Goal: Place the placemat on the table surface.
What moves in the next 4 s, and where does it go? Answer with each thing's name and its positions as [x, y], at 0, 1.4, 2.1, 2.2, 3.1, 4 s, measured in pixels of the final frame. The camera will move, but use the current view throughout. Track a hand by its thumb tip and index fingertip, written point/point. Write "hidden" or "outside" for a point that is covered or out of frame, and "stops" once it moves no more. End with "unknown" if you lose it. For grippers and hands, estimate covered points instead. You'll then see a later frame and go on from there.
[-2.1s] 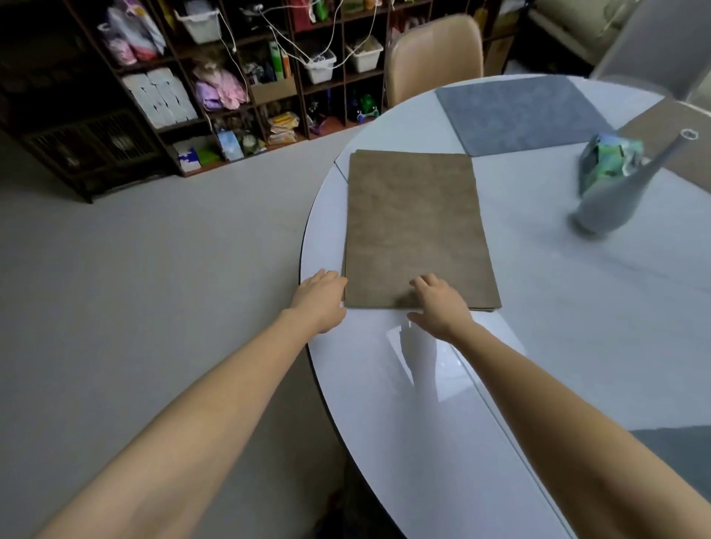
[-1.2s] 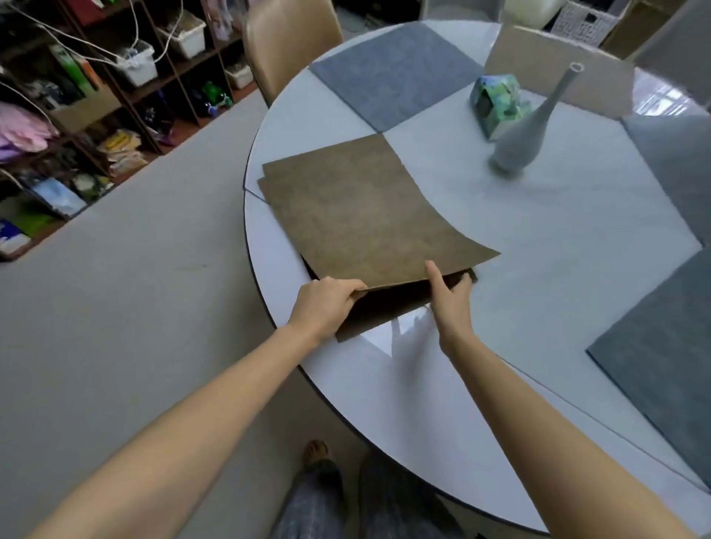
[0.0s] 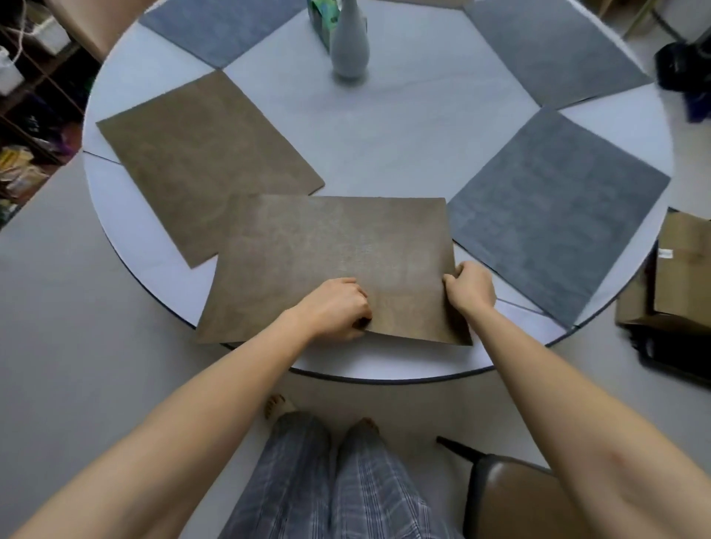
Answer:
left hand: [364, 329]/[361, 322] [391, 366]/[389, 284] [224, 296]/[210, 306] [221, 301]/[210, 312] [223, 303]/[209, 298] [219, 301]/[210, 298]
right hand: [450, 276]/[454, 283] [449, 296]/[458, 307] [281, 331]/[310, 285] [265, 338]/[299, 288] [256, 342]/[318, 304] [256, 337]/[319, 301]

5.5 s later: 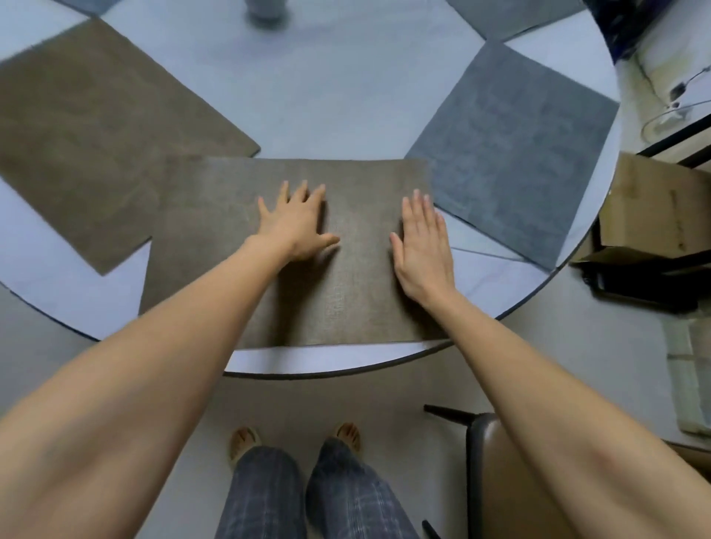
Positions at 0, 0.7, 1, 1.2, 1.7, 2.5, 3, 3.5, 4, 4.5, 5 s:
brown placemat: [102, 139] [102, 139] [102, 139] [102, 139] [102, 139] [89, 126] [85, 124] [88, 124] [72, 124] [39, 100] [66, 100]
left hand: [340, 234]/[320, 185] [352, 250]/[335, 184] [313, 209]/[304, 180] [207, 209]/[206, 189] [142, 244]/[141, 195] [101, 176]/[114, 183] [41, 173]/[60, 184] [60, 174]/[65, 186] [45, 171]/[66, 188] [53, 164]/[19, 183] [35, 171]/[85, 142]
right hand: [397, 232]/[411, 196] [405, 184]/[429, 160] [391, 184]/[425, 157] [263, 206]/[278, 170] [170, 233]/[202, 200] [155, 236]/[204, 193] [173, 187]/[211, 160] [183, 177]/[220, 155] [136, 287]/[178, 256] [85, 123]/[107, 147] [139, 159]/[127, 129]

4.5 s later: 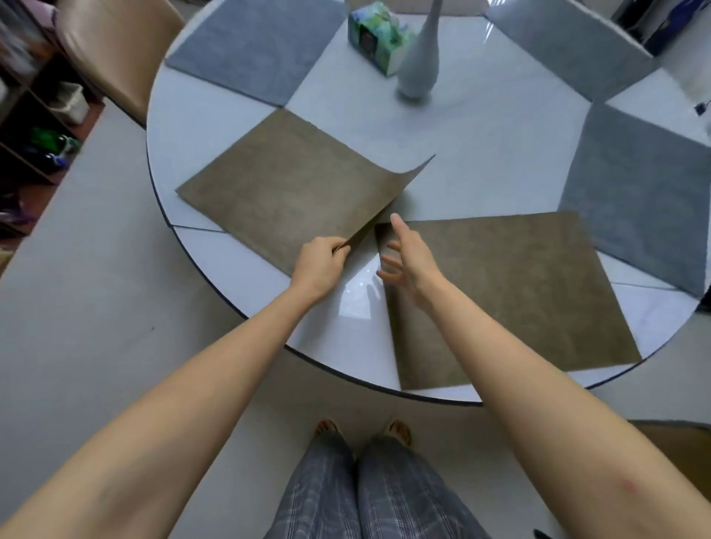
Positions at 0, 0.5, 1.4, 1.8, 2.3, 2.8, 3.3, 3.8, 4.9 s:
brown placemat: [302, 191] [309, 186] [309, 219] [282, 184] [275, 202] [268, 201] [269, 202] [270, 202] [265, 199]
left hand: [344, 246]/[335, 265] [325, 252]/[359, 225] [262, 247]/[298, 245] [230, 214]/[264, 203] [225, 237]/[250, 233] [211, 240]/[242, 233] [215, 244]/[244, 233] [210, 246]/[242, 233] [211, 240]/[237, 217]
right hand: [390, 216]/[387, 230] [401, 235]/[390, 213] [359, 307]/[372, 298] [337, 276]/[346, 256] [329, 280]/[350, 268] [317, 278]/[332, 265] [311, 280]/[327, 266] [308, 280]/[332, 267] [281, 250]/[308, 230]

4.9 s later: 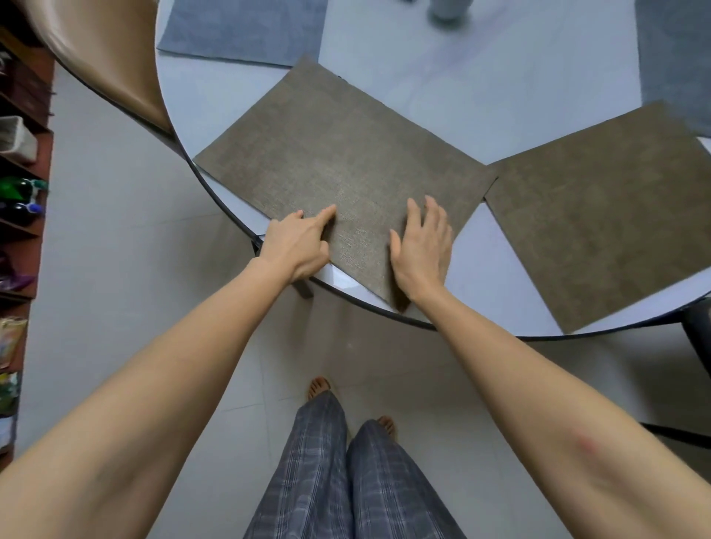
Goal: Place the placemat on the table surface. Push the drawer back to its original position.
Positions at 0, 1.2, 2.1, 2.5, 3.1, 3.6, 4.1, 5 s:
left hand: [317, 239]/[330, 206] [389, 155]/[388, 123] [360, 103]/[363, 92] [329, 103]/[334, 74] [271, 156]/[285, 129] [263, 162]/[270, 127] [285, 224]/[298, 214] outside
right hand: [395, 228]/[416, 198] [402, 157]/[421, 131] [366, 164]/[392, 143] [320, 149]/[351, 134] [293, 161]/[325, 150] [331, 236]/[363, 220] [368, 329]/[361, 348] outside

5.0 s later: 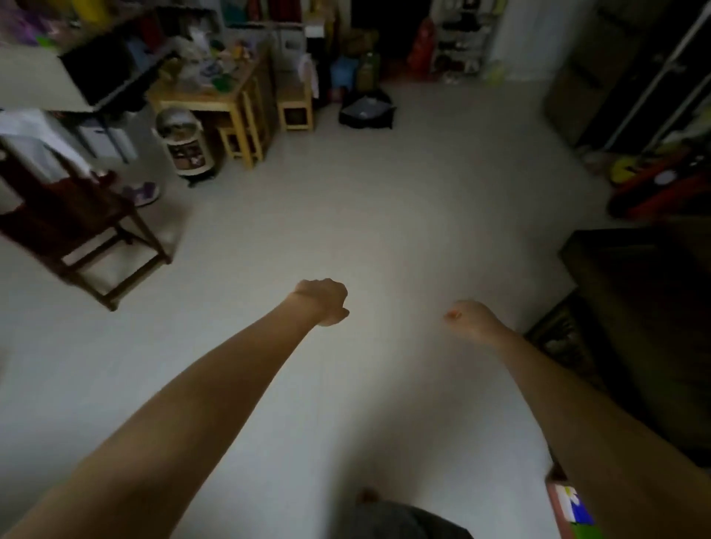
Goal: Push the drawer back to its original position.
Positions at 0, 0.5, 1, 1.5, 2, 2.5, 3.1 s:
dark wooden drawer: [633, 328] [633, 328] [633, 328] [661, 329] [675, 322] [685, 330] [686, 331]
left hand: [344, 307]/[336, 300] [530, 247]/[529, 243] [590, 267]/[607, 269] [616, 282]/[612, 292] [648, 267]/[648, 276] [652, 283]/outside [687, 272]/outside
right hand: [448, 317]/[456, 330] [605, 287]/[617, 280] [645, 338]/[672, 332] [646, 337]/[645, 342] [680, 323]/[684, 328] [697, 333]/outside outside

